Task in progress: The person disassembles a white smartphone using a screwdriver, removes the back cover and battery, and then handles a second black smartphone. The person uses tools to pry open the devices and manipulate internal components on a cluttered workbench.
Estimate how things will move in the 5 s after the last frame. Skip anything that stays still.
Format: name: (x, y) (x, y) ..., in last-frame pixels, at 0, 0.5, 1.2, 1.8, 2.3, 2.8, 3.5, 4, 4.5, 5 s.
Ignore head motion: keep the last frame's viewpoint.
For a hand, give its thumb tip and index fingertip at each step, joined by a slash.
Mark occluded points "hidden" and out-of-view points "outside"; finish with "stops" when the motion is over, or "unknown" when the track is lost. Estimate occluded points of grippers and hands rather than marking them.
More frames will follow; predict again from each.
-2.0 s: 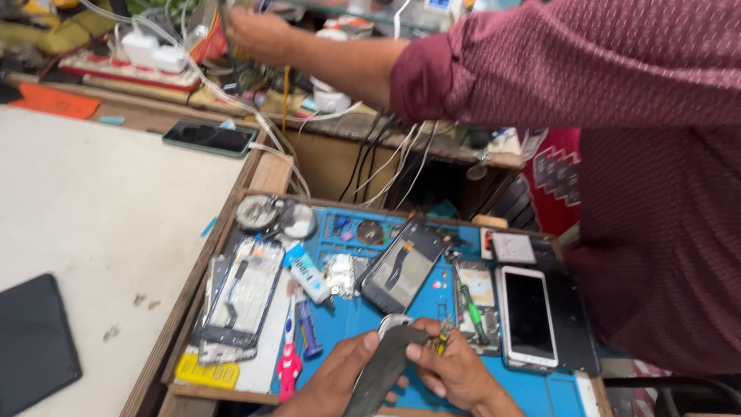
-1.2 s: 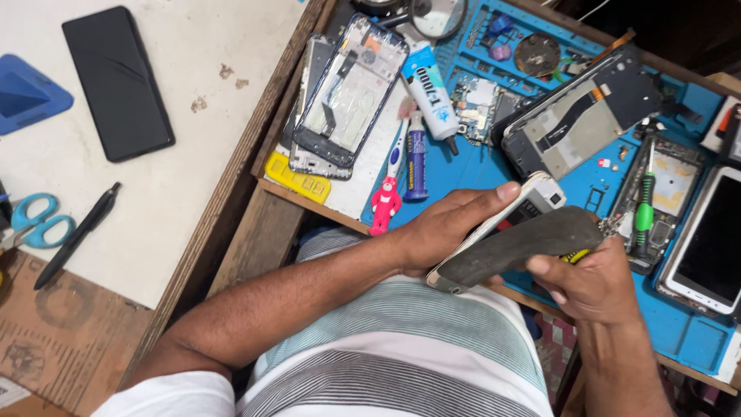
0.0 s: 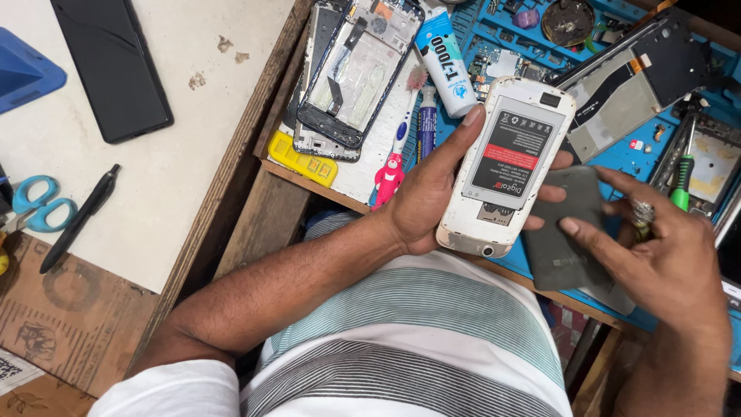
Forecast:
white smartphone: (506, 168) (493, 159) (562, 183) (682, 290) (670, 278) (519, 316) (556, 286) (573, 207) (568, 200) (543, 179)
dark grey phone back cover: (567, 228) (532, 255) stops
yellow and black screwdriver: (640, 220) (716, 252) (593, 230) hidden hidden (597, 319) (622, 293) (630, 238) (626, 234) (607, 218)
stack of black phone screen assemblies: (625, 87) (625, 87) (625, 87) (596, 135) (599, 145) (601, 170) outside (258, 16) (257, 11) (201, 20)
left hand: (468, 110)/(544, 117) (446, 106)/(533, 115) (549, 143)/(591, 155) (607, 127)/outside (611, 144)/(619, 37) (592, 179)/(577, 124) outside (253, 26)/outside (281, 40)/outside (331, 28)/outside
right hand: (583, 234)/(618, 185) (675, 209)/(664, 187) (556, 232)/(551, 201) (642, 133)/(609, 60) (643, 168)/(632, 73) (560, 356)/(544, 322) (590, 290)/(588, 266) (583, 257)/(571, 229) (574, 249)/(561, 217) (566, 223)/(543, 204)

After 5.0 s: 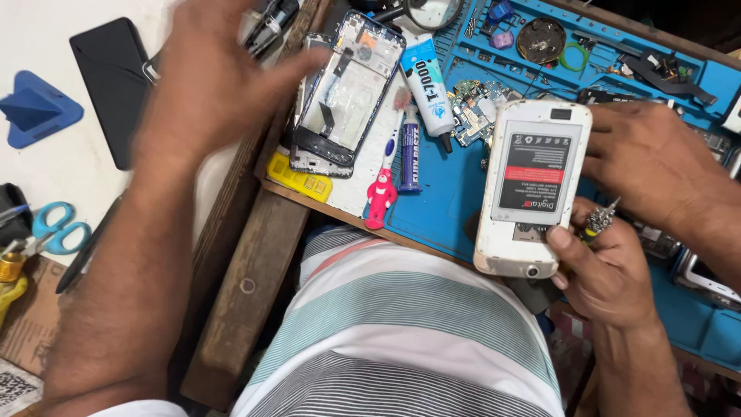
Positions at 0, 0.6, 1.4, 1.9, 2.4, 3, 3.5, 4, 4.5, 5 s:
white smartphone: (533, 189) (538, 158) (526, 179) (492, 179) (501, 166) (347, 73) (357, 87) (402, 102) (464, 125) (342, 48)
dark grey phone back cover: (530, 290) (530, 290) (530, 290) (530, 290) (530, 290) (520, 251) (500, 250) (476, 234) stops
yellow and black screwdriver: (596, 224) (590, 222) (625, 220) (567, 235) (573, 231) (582, 236) (559, 238) (569, 207) (558, 140) (488, 149)
orange and black flex cables: (543, 128) (543, 128) (543, 128) (543, 128) (543, 128) (543, 128) (543, 128) (543, 128) (581, 110) (595, 107)
left hand: (322, 59)/outside (475, 194)/(497, 139) (451, 198)/(494, 146) (455, 142)/(476, 81) (454, 135)/(471, 56) (331, 27)/(330, 11) (358, 35)/(354, 28) (396, 69)/(407, 23) (449, 38)/(511, 66) outside/(360, 13)
right hand: (557, 230)/(535, 213) (545, 238)/(533, 185) (575, 221)/(582, 204) (533, 244)/(533, 230) (538, 239)/(538, 211) (544, 272)/(569, 226) (503, 264)/(520, 221) (548, 214)/(539, 189) (574, 137)/(576, 123) (497, 163)/(490, 120)

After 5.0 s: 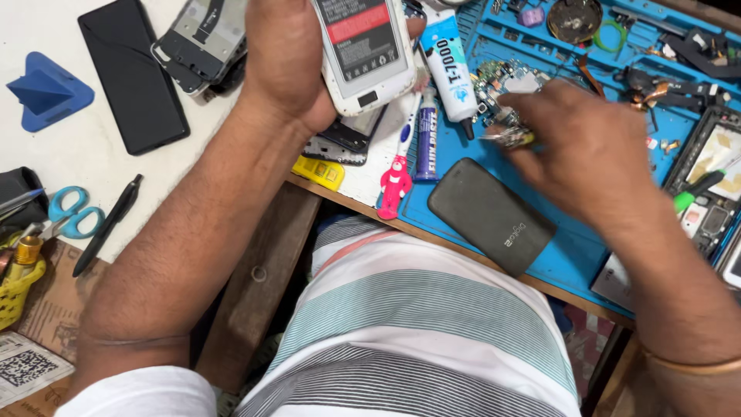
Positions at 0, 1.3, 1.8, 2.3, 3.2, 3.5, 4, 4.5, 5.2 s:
white smartphone: (357, 25) (441, 60) (540, 140) (482, 111) (497, 155) (500, 159) (523, 166) (543, 178) (566, 163)
yellow and black screwdriver: (513, 137) (569, 195) (695, 207) (647, 246) (647, 246) (647, 246) (647, 246) hidden hidden
green and black screwdriver: (692, 193) (692, 193) (692, 193) (692, 193) (692, 193) (692, 193) outside (623, 198) (663, 186)
left hand: outside outside (507, 52)/(601, 93) (428, 42)/(530, 36) (471, 76)/(549, 99) (475, 77)/(548, 102) (514, 94)/(565, 125) (585, 95)/(625, 30) unknown
right hand: (517, 151)/(512, 105) (535, 187)/(538, 164) (601, 194)/(600, 197) (627, 185)/(634, 167) (638, 200)/(637, 154) (656, 197)/(641, 160) (655, 202)/(666, 179) (576, 188)/(547, 176) (599, 173)/(569, 157)

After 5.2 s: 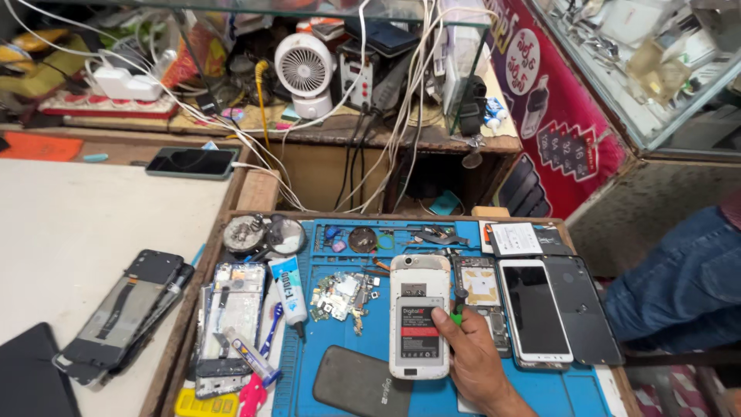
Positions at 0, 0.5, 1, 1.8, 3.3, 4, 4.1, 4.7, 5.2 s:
white smartphone: (419, 316) (441, 317) (434, 307) (416, 304) (356, 308) (364, 304) stops
green and black screwdriver: (457, 313) (473, 309) (469, 305) (455, 305) (440, 320) (425, 332) (428, 329) (430, 325) (423, 348)
left hand: (136, 398)/(67, 225) (47, 371)/outside unknown
right hand: (440, 314)/(420, 311) (447, 319)/(433, 322) (456, 316)/(445, 313) (437, 307)/(421, 302) (433, 312)/(426, 318) (435, 339)/(427, 313) (437, 334)/(429, 309) (422, 331)/(422, 322) (417, 357)/(416, 341)

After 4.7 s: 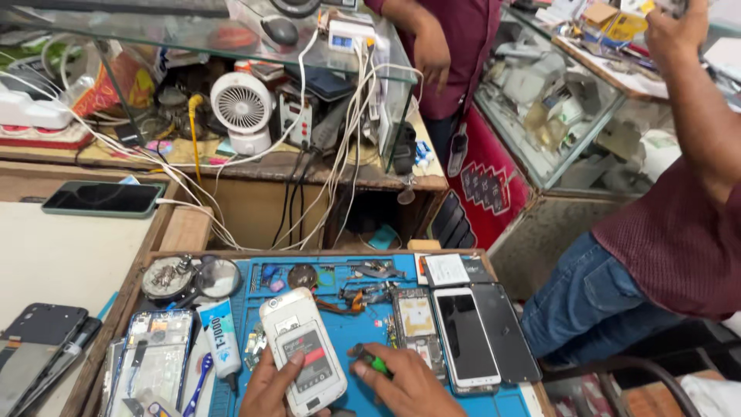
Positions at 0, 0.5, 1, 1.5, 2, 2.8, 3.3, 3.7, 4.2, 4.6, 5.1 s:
white smartphone: (302, 352) (305, 348) (306, 345) (314, 349) (315, 338) (320, 339) (327, 340) (330, 340) (296, 332) (305, 332) (308, 333)
green and black screwdriver: (373, 361) (367, 385) (368, 384) (389, 368) (503, 304) (423, 393) (419, 402) (407, 413) outside (398, 401) (419, 382)
left hand: (300, 353)/(297, 324) (303, 347)/(296, 319) (304, 347)/(301, 320) (300, 350)/(307, 325) (288, 343)/(316, 323) (308, 346)/(328, 332) (318, 350)/(333, 332) (323, 353)/(337, 333) (289, 341)/(295, 316) (296, 345)/(310, 322) (302, 349)/(313, 326)
right hand: (365, 368)/(364, 360) (361, 397)/(359, 380) (361, 396)/(360, 378) (379, 371)/(383, 363) (526, 298)/(494, 295) (396, 399)/(386, 379) (391, 408)/(381, 388) (382, 411)/(371, 394) (351, 407)/(347, 393) (375, 390)/(372, 371) (387, 365)/(382, 348)

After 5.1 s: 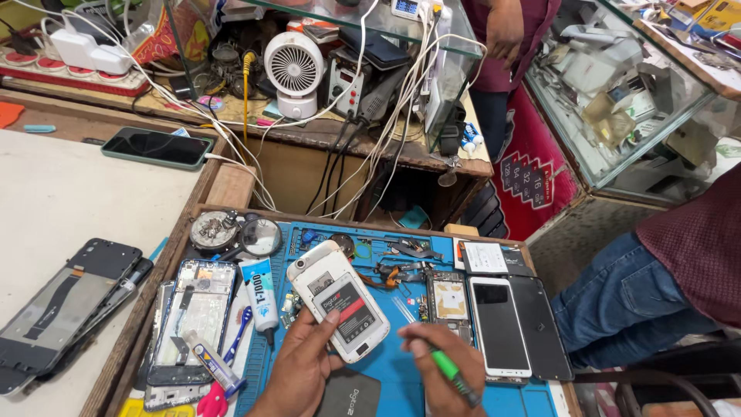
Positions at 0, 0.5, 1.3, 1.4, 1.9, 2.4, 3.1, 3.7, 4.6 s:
white smartphone: (338, 301) (368, 333) (367, 362) (366, 359) (372, 355) (378, 362) (381, 379) (371, 360) (382, 367)
green and black screwdriver: (445, 364) (449, 338) (502, 325) (539, 311) (481, 363) (471, 378) (489, 334) (478, 325) (493, 366)
left hand: (332, 316)/(342, 295) (341, 327)/(348, 299) (354, 326)/(396, 336) (347, 320)/(394, 330) (346, 317)/(398, 328) (358, 332)/(406, 349) (367, 347)/(406, 377) (344, 309)/(400, 325) (383, 369)/(406, 353)
right hand: (414, 342)/(410, 325) (421, 325)/(414, 322) (495, 316)/(473, 301) (551, 308)/(520, 305) (454, 344)/(453, 325) (430, 357)/(432, 338) (453, 335)/(446, 334) (447, 321)/(440, 316) (454, 355)/(450, 345)

